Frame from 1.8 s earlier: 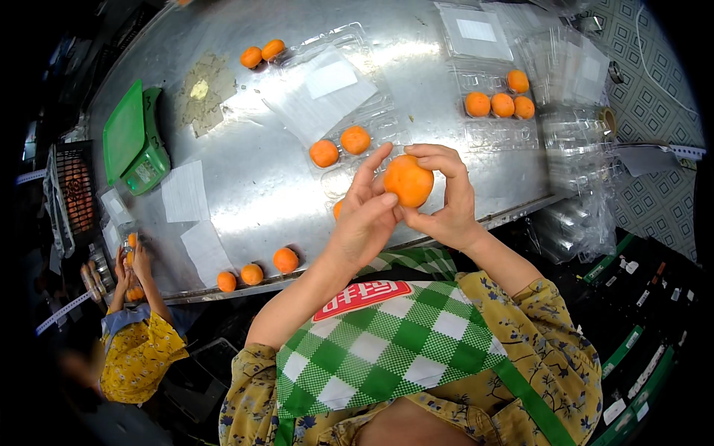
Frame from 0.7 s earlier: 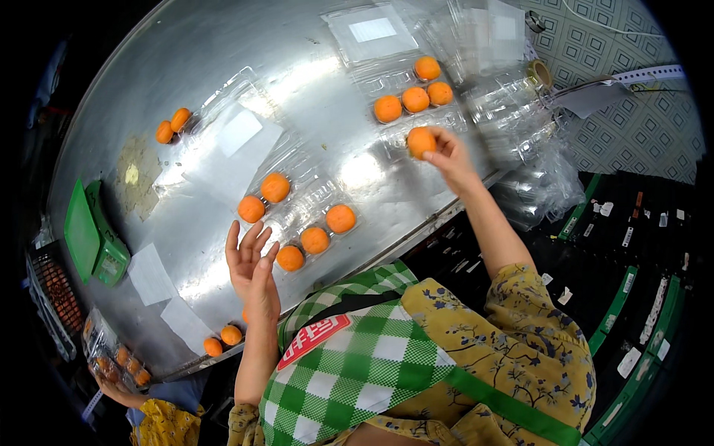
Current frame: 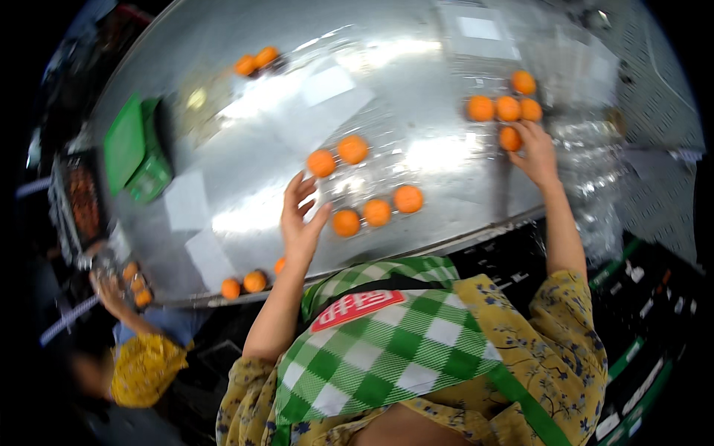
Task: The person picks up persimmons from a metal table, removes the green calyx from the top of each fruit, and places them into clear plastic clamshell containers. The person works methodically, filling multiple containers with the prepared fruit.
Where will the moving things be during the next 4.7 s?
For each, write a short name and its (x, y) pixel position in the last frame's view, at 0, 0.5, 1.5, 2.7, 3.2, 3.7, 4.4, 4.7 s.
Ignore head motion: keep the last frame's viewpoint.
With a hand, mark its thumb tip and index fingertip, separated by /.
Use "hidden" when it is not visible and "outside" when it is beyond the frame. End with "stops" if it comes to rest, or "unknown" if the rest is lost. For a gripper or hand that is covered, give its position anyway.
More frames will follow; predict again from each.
orange persimmon: (320, 163) (324, 162) (353, 209) (369, 201) (373, 214) (373, 213) (371, 215) (373, 210)
left hand: (327, 205)/(302, 173) (330, 180)/(320, 143) (362, 224)/(310, 192) (388, 221)/(320, 160) (379, 244)/(312, 152) (382, 241)/(328, 146) (380, 233)/(329, 146) (390, 230)/(331, 151)
right hand: (514, 151)/(515, 124) (495, 153)/(497, 121) (373, 186)/(349, 201) (375, 219)/(381, 170) (412, 184)/(370, 194) (406, 201)/(365, 198) (401, 213)/(361, 188) (402, 207)/(363, 189)

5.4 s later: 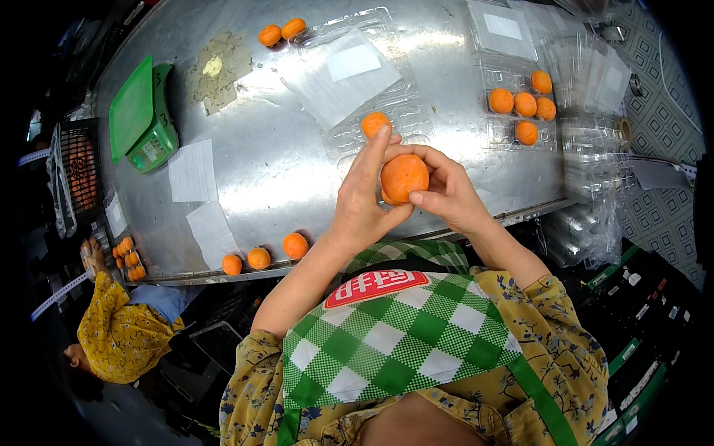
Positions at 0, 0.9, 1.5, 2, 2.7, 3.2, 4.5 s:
orange persimmon: (404, 178) (342, 205) (360, 209) (375, 220) (365, 196) (374, 200) (411, 210)
orange persimmon: (376, 125) (373, 127) (392, 137) (390, 182) (403, 180) (499, 130) (502, 131)
left hand: (409, 194)/(384, 125) (356, 218)/(319, 163) (353, 199)/(367, 168) (362, 180)/(400, 186) (396, 205)/(382, 157) (382, 203)/(364, 155) (417, 241)/(374, 125)
right hand: (409, 196)/(399, 152) (390, 136)/(375, 116) (415, 139)/(376, 130) (405, 195)/(383, 161) (405, 210)/(396, 159) (487, 148)/(499, 120) (437, 175)/(381, 183)

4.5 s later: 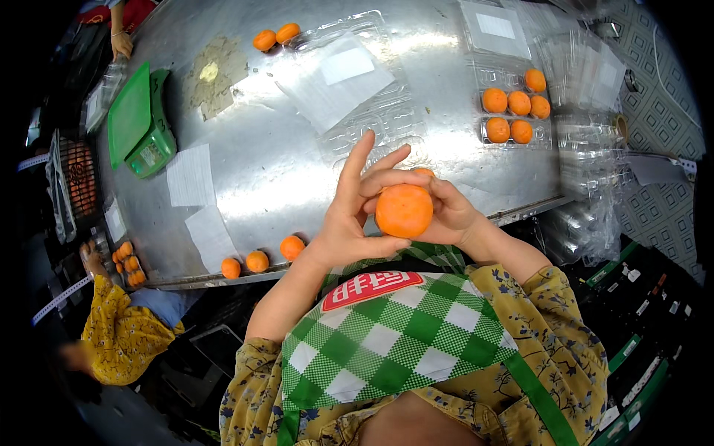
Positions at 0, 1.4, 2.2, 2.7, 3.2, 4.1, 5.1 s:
orange persimmon: (404, 211) (394, 184) (397, 150) (386, 156) (392, 156) (353, 140) (377, 193)
right hand: (429, 176)/(375, 185) (405, 203)/(387, 153) (394, 176)/(399, 126) (388, 182)/(391, 126) (397, 179)/(392, 127) (367, 161)/(354, 106) (442, 169)/(420, 161)

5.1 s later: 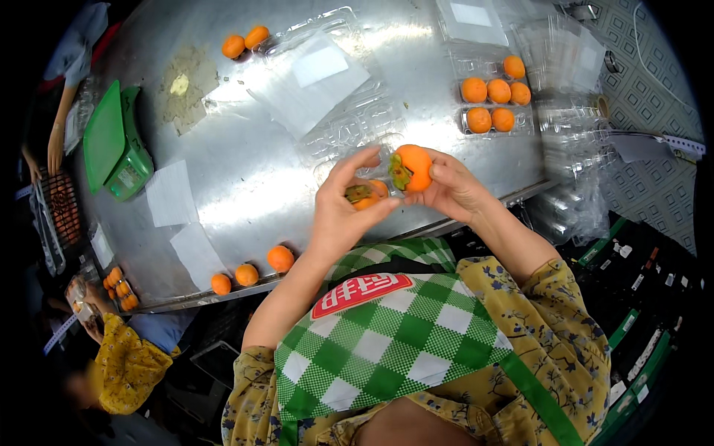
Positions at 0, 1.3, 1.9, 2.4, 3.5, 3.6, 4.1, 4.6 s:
orange persimmon: (361, 197) (418, 192) (419, 165) (427, 173) (389, 175) (372, 185) (335, 210) (341, 157)
orange persimmon: (411, 168) (528, 123) (522, 120) stops
left hand: (388, 200)/(375, 155) (377, 166)/(407, 174) (384, 150)/(413, 145) (382, 149)/(419, 151) (363, 170)/(391, 159) (351, 179)/(378, 165) (321, 206)/(344, 182) (310, 227)/(294, 201)
right hand: (428, 168)/(403, 160) (519, 132)/(535, 115) (521, 129)/(530, 109) (423, 204)/(415, 142) (399, 198)/(383, 145) (389, 202)/(368, 152) (356, 216)/(332, 176) (353, 172)/(343, 136)

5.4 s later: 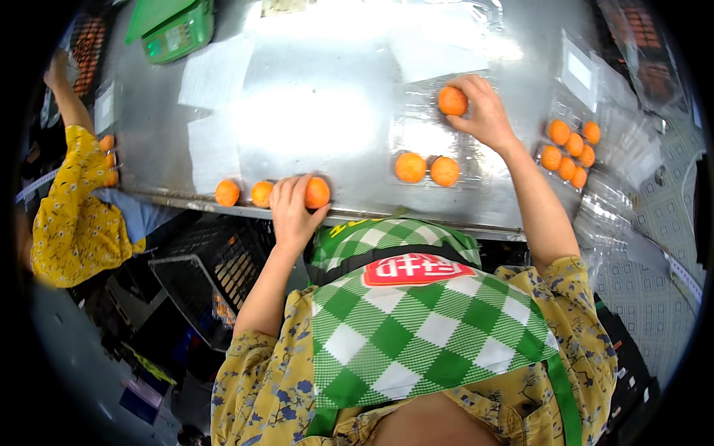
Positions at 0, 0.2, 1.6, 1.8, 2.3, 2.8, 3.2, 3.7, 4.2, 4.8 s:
orange persimmon: (452, 100) (469, 96) (454, 100) stops
orange persimmon: (315, 192) (368, 170) (456, 138) stops
yellow-orange persimmon: (262, 194) (262, 194) (262, 194) (262, 194) (262, 194) (307, 170) (363, 144) (475, 117) (478, 121) (509, 133)
orange persimmon: (226, 193) (226, 193) (226, 193) (226, 193) (237, 185) (238, 194) (284, 153) (385, 121) (404, 113) (430, 122)
left hand: (322, 205)/(309, 177) (377, 188)/(363, 146) (331, 182)/(318, 157) (268, 195)/(247, 180) (248, 201)/(227, 178) (250, 198)/(230, 178) (269, 154)/(284, 133) (350, 114)/(399, 104) (365, 106)/(421, 97) (421, 130)/(419, 95)
right hand: (455, 114)/(452, 86) (469, 111)/(471, 82) (457, 113)/(456, 86) (459, 113)/(456, 86) (339, 175)/(318, 148) (284, 198)/(272, 196) (381, 152)/(364, 123) (458, 138)/(476, 92) (453, 142)/(475, 93) (512, 145)/(493, 116)

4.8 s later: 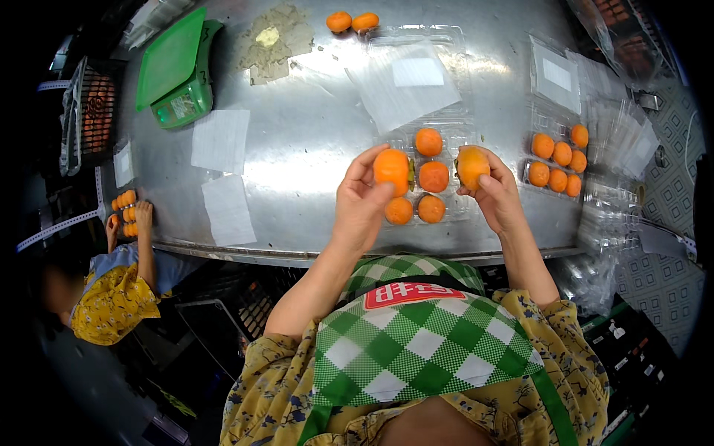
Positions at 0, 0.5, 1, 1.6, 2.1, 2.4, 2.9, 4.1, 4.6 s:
yellow-orange persimmon: (472, 167) (476, 173) (474, 173) (483, 172) (458, 178) (455, 188) (443, 193) (484, 158) (474, 159)
orange persimmon: (393, 173) (400, 173) (398, 162) (394, 145) stops
left hand: (386, 181)/(387, 147) (413, 191)/(388, 149) (409, 178)/(391, 143) (398, 160)/(391, 132) (443, 205)/(436, 150) (415, 172)/(436, 168) (423, 208)/(443, 163) (382, 182)/(410, 184) (371, 192)/(395, 189)
right hand: (481, 176)/(465, 149) (485, 180)/(469, 157) (483, 180)/(468, 157) (495, 178)/(472, 156) (449, 203)/(458, 154) (451, 215)/(455, 157) (440, 218)/(448, 162) (490, 169)/(468, 147) (465, 176)/(478, 143)

